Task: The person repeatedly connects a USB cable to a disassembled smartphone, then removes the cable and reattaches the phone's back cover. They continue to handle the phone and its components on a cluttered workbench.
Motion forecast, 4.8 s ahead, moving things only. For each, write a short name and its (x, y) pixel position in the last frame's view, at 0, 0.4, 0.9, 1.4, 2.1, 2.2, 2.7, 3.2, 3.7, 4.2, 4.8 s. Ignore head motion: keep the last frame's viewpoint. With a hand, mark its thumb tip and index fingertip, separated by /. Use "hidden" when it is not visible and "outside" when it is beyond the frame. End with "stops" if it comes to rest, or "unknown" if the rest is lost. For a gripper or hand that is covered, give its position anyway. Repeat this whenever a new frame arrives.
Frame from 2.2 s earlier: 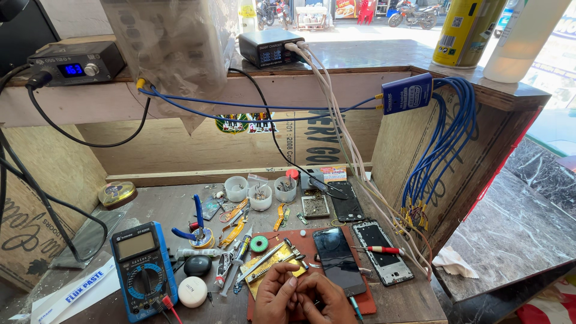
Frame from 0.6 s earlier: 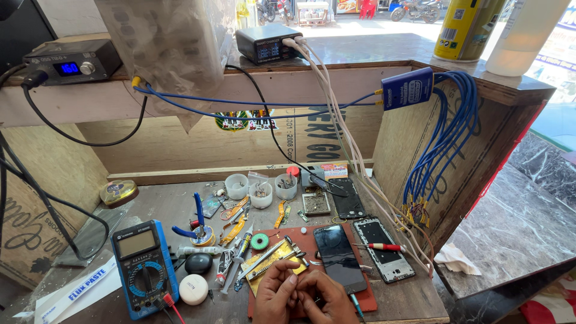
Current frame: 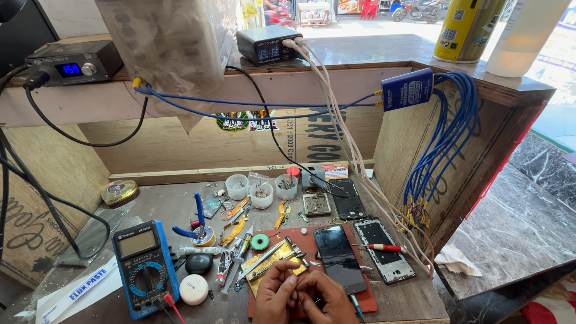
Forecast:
left hand: (293, 277)/(297, 267) (294, 277)/(297, 266) (294, 273)/(297, 261) (292, 263)/(296, 253) (294, 250)/(297, 241) (296, 251)/(299, 242) (299, 252)/(302, 244) (296, 255)/(299, 246) (295, 268)/(299, 257) (319, 297)/(316, 267) (332, 310)/(306, 252)
right hand: (303, 294)/(301, 289) (302, 295)/(302, 290) (302, 292)/(301, 285) (301, 284)/(300, 276) (325, 269)/(330, 249) (343, 263)/(349, 246) (377, 239)/(375, 234) (389, 235)/(371, 238) (370, 252)/(366, 249) (354, 282)/(357, 248) (345, 296)/(359, 246)

